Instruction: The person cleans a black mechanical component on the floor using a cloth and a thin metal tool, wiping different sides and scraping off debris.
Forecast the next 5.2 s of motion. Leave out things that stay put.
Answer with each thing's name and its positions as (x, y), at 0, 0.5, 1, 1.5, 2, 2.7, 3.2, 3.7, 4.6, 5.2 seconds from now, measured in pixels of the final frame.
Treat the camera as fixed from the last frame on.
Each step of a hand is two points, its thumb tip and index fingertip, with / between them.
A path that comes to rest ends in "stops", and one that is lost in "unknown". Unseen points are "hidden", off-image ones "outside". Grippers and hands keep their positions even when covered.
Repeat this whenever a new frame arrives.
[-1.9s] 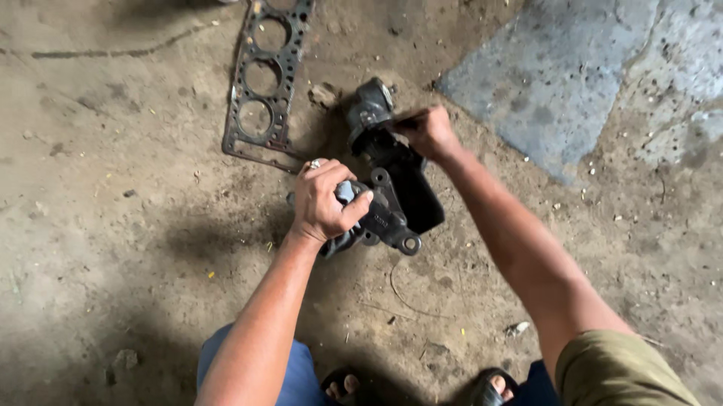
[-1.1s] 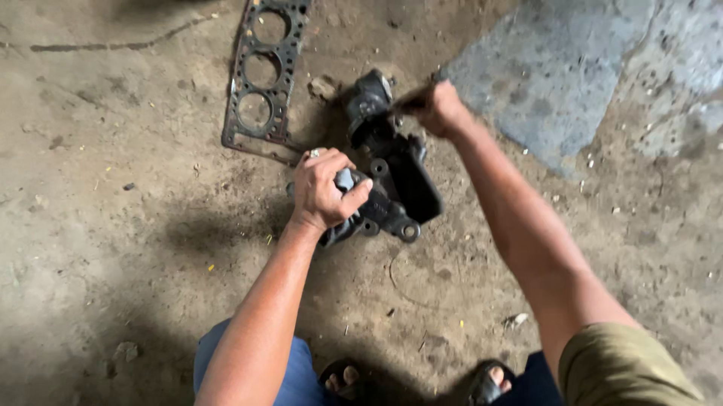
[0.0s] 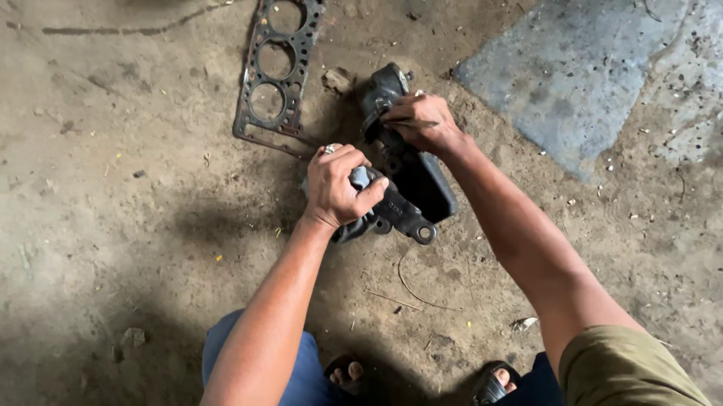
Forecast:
black metal steering gearbox: (403, 165) (399, 169) (402, 135) (439, 136) (421, 137) (442, 179) (454, 152) (454, 152) (454, 152) (434, 144)
grey cloth rag: (352, 223) (350, 228) (340, 228) (338, 196) (451, 147) (342, 200) (215, 254) (209, 247) (298, 213) (395, 219)
thin metal blade with yellow tip: (411, 123) (385, 132) (533, 136) (593, 166) outside (608, 184) (424, 105) (398, 126) (707, 183) outside
left hand: (383, 181)/(364, 174) (383, 184)/(362, 178) (375, 179)/(350, 173) (431, 189)/(410, 188) (546, 158)/(532, 132) (435, 231)/(418, 191) (227, 192)/(204, 185) (215, 186)/(195, 178) (342, 177)/(319, 149) (463, 194)/(444, 161)
right hand: (394, 129)/(386, 118) (383, 142)/(375, 131) (553, 157)/(565, 152) (579, 220)/(591, 213) (708, 227)/outside (547, 235)/(555, 220) (409, 139)/(413, 126) (401, 138)/(401, 132) outside outside

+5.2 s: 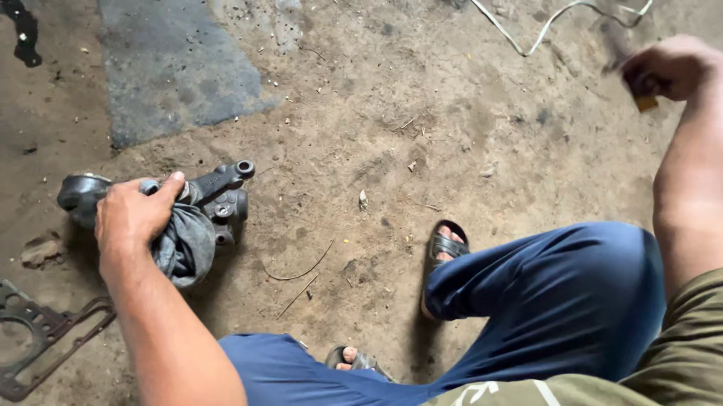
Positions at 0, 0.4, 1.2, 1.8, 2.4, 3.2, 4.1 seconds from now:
black metal steering gearbox: (198, 197) (191, 206) (167, 236) (310, 142) (233, 175) (188, 226) (209, 238)
grey cloth rag: (184, 239) (177, 249) (159, 259) hidden hidden (95, 300) (57, 314)
thin metal blade with yellow tip: (630, 70) (470, 58) (276, 133) hidden hidden (301, 136) (261, 110)
left hand: (182, 176)/(157, 179) (186, 187)/(147, 187) (156, 193)/(121, 190) (271, 183)/(249, 173) (148, 270)/(126, 262) (99, 244)/(71, 227) (150, 236)/(103, 258)
right hand: (627, 72)/(634, 75) (475, 69)/(474, 66) (305, 130)/(307, 129) (294, 145)/(297, 141) (227, 175)/(227, 170) (305, 133)/(305, 135) (271, 124)/(268, 118)

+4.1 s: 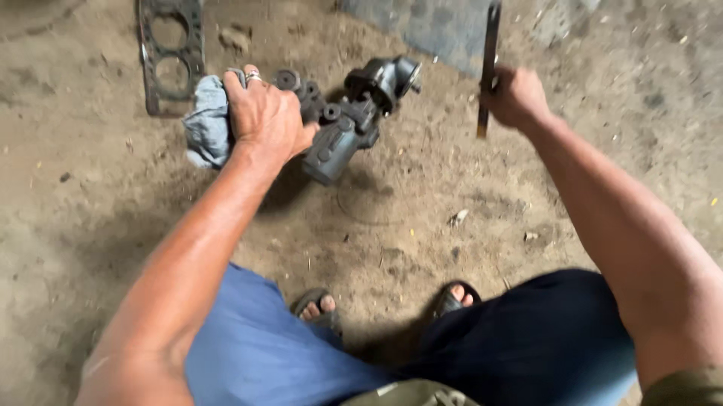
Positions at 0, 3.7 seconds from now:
black metal steering gearbox: (345, 122) (314, 123)
grey cloth rag: (209, 122) (168, 95)
thin metal blade with yellow tip: (488, 70) (351, 58)
left hand: (305, 114)/(264, 102) (265, 67)/(246, 61)
right hand: (482, 91)/(486, 82) (347, 91)/(336, 90)

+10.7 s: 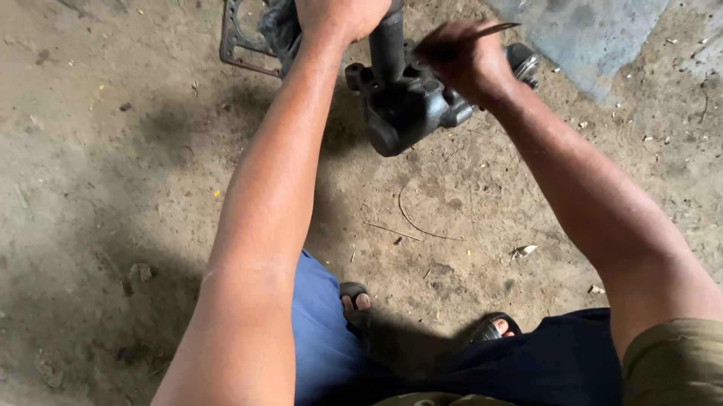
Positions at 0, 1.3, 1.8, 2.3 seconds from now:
thin metal blade with yellow tip: (469, 36) (451, 21) (438, 64) (425, 33)
right hand: (421, 50)/(419, 50) (433, 49)/(438, 39) (423, 52)/(417, 53) (430, 48)/(423, 45)

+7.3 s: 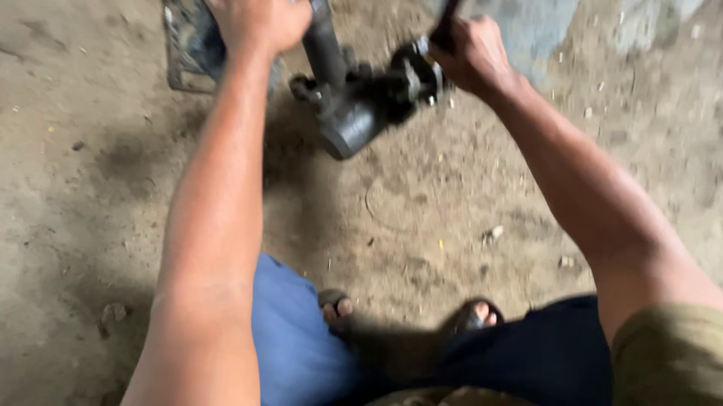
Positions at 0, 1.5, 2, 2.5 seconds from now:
thin metal blade with yellow tip: (445, 23) (481, 34) (474, 171) (474, 171)
right hand: (432, 50)/(441, 46) (465, 56)/(462, 63) (492, 175)/(505, 170) (453, 94)/(492, 50)

